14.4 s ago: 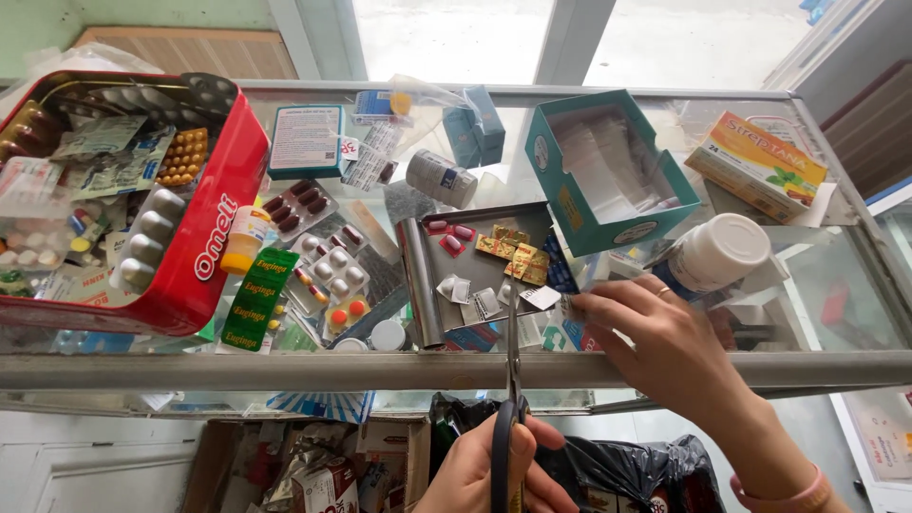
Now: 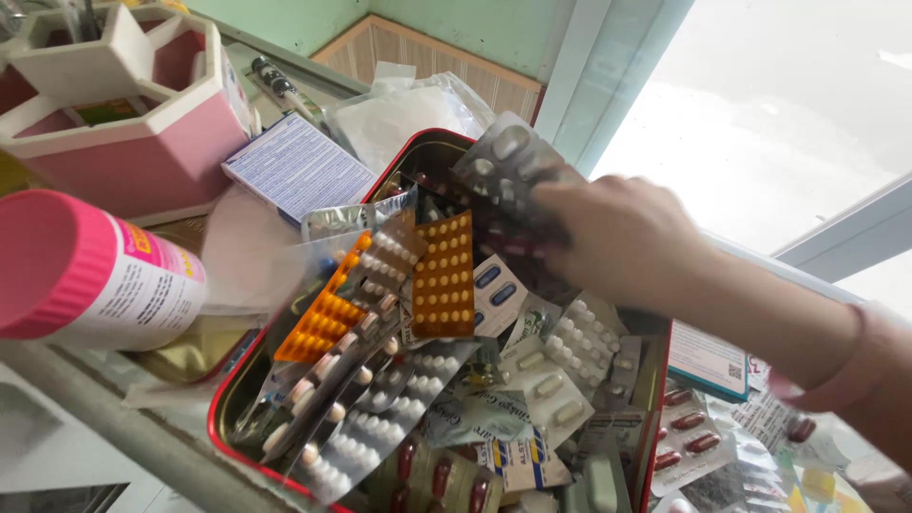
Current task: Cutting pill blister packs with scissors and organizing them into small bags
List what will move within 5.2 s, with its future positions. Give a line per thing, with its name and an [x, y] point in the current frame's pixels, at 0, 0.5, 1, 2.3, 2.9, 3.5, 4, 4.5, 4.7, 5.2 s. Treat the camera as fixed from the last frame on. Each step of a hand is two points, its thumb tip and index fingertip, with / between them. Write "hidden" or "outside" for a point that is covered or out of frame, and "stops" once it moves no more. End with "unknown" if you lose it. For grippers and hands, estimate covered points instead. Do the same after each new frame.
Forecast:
red blister strip with white pills: hidden [610, 241] outside outside hidden hidden hidden hidden hidden hidden
large grey blister pack: [510, 168] [484, 198] stops
right hand: [556, 247]/[547, 239] [739, 244]/[682, 248] outside outside outside outside outside outside outside outside

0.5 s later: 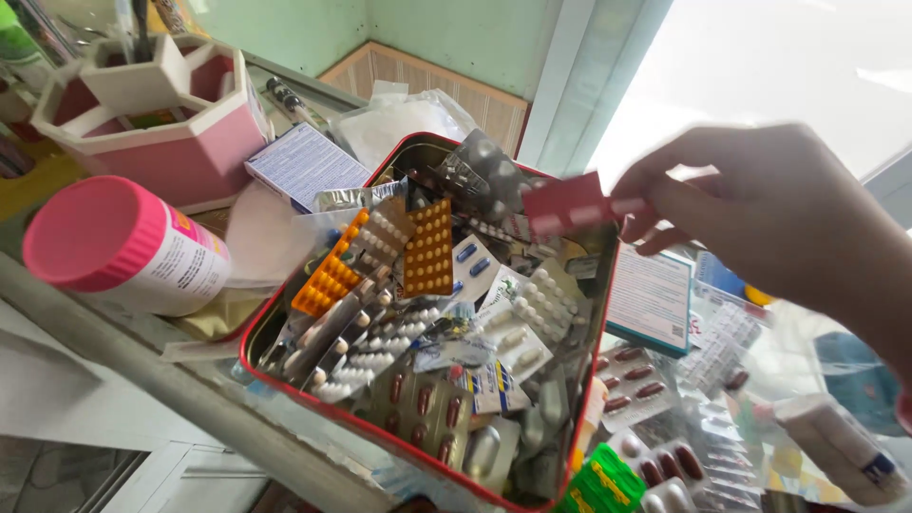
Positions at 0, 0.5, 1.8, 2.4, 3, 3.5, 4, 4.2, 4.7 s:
red blister strip with white pills: [570, 205] [739, 453] outside hidden hidden hidden hidden hidden hidden
right hand: [657, 196]/[620, 204] outside/[845, 485] outside outside outside outside outside outside outside

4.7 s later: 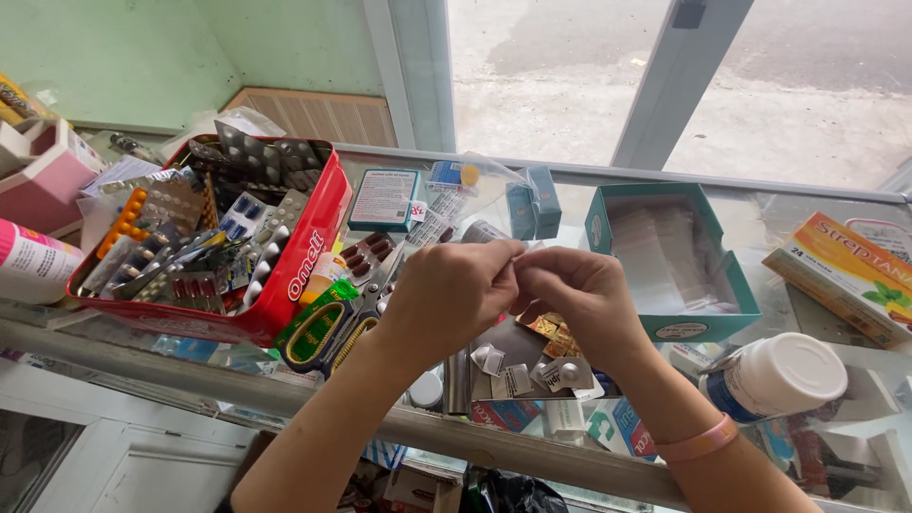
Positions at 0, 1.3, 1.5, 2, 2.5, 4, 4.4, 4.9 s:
small clear zip bag: [519, 262] [558, 290] [568, 281] [556, 307] [575, 279] [578, 302] [632, 257] [579, 293]
left hand: [517, 264]/[521, 254] [501, 287]/[511, 280] [489, 304]/[475, 295] [546, 288]/[552, 279] [503, 367]/[492, 353] [567, 294]/[562, 302] [577, 367]/[567, 347] [571, 291]/[581, 275]
right hand: [523, 269]/[511, 264] [522, 300]/[517, 287] [533, 291]/[521, 271] [515, 328]/[510, 306] [530, 301]/[535, 260] [532, 331]/[528, 290] [595, 239]/[609, 214] [533, 311]/[538, 287]

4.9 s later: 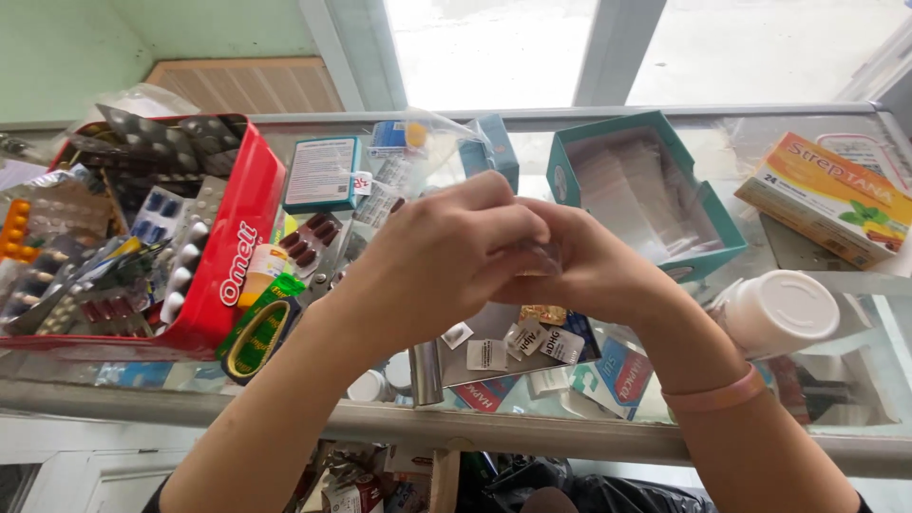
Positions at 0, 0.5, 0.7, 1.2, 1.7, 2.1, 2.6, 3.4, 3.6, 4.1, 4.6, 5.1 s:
small clear zip bag: [542, 259] [603, 207] [603, 206] [607, 206] [604, 200] [572, 209] [558, 236] [596, 224] outside [899, 339] stops
small clear zip bag: hidden hidden hidden hidden hidden hidden hidden hidden hidden [639, 215] [641, 172] [556, 252]
cut blister piece with blue capsules: hidden hidden hidden [565, 289] [537, 254] [506, 215] [539, 221] [602, 232] outside [902, 326] stops
cut blister piece with pink capsule: hidden hidden hidden hidden hidden hidden hidden hidden outside [896, 362] stops
left hand: [532, 260]/[541, 240] [566, 300]/[558, 291] [550, 295]/[541, 289] [573, 304]/[557, 274] [563, 294]/[557, 278] [529, 235]/[517, 223] [542, 249]/[530, 241] [528, 218]/[511, 249] [588, 219]/[585, 237] [631, 255]/[643, 182] [620, 154]/[651, 106] [532, 217]/[529, 151]
right hand: [492, 288]/[495, 258] [541, 214]/[569, 175] [540, 216]/[568, 179] [546, 210]/[570, 178] [544, 204]/[571, 176] [520, 229]/[536, 195] [535, 253]/[497, 212] [623, 159]/[625, 156] outside outside [693, 228]/[736, 159] [587, 281]/[571, 285]

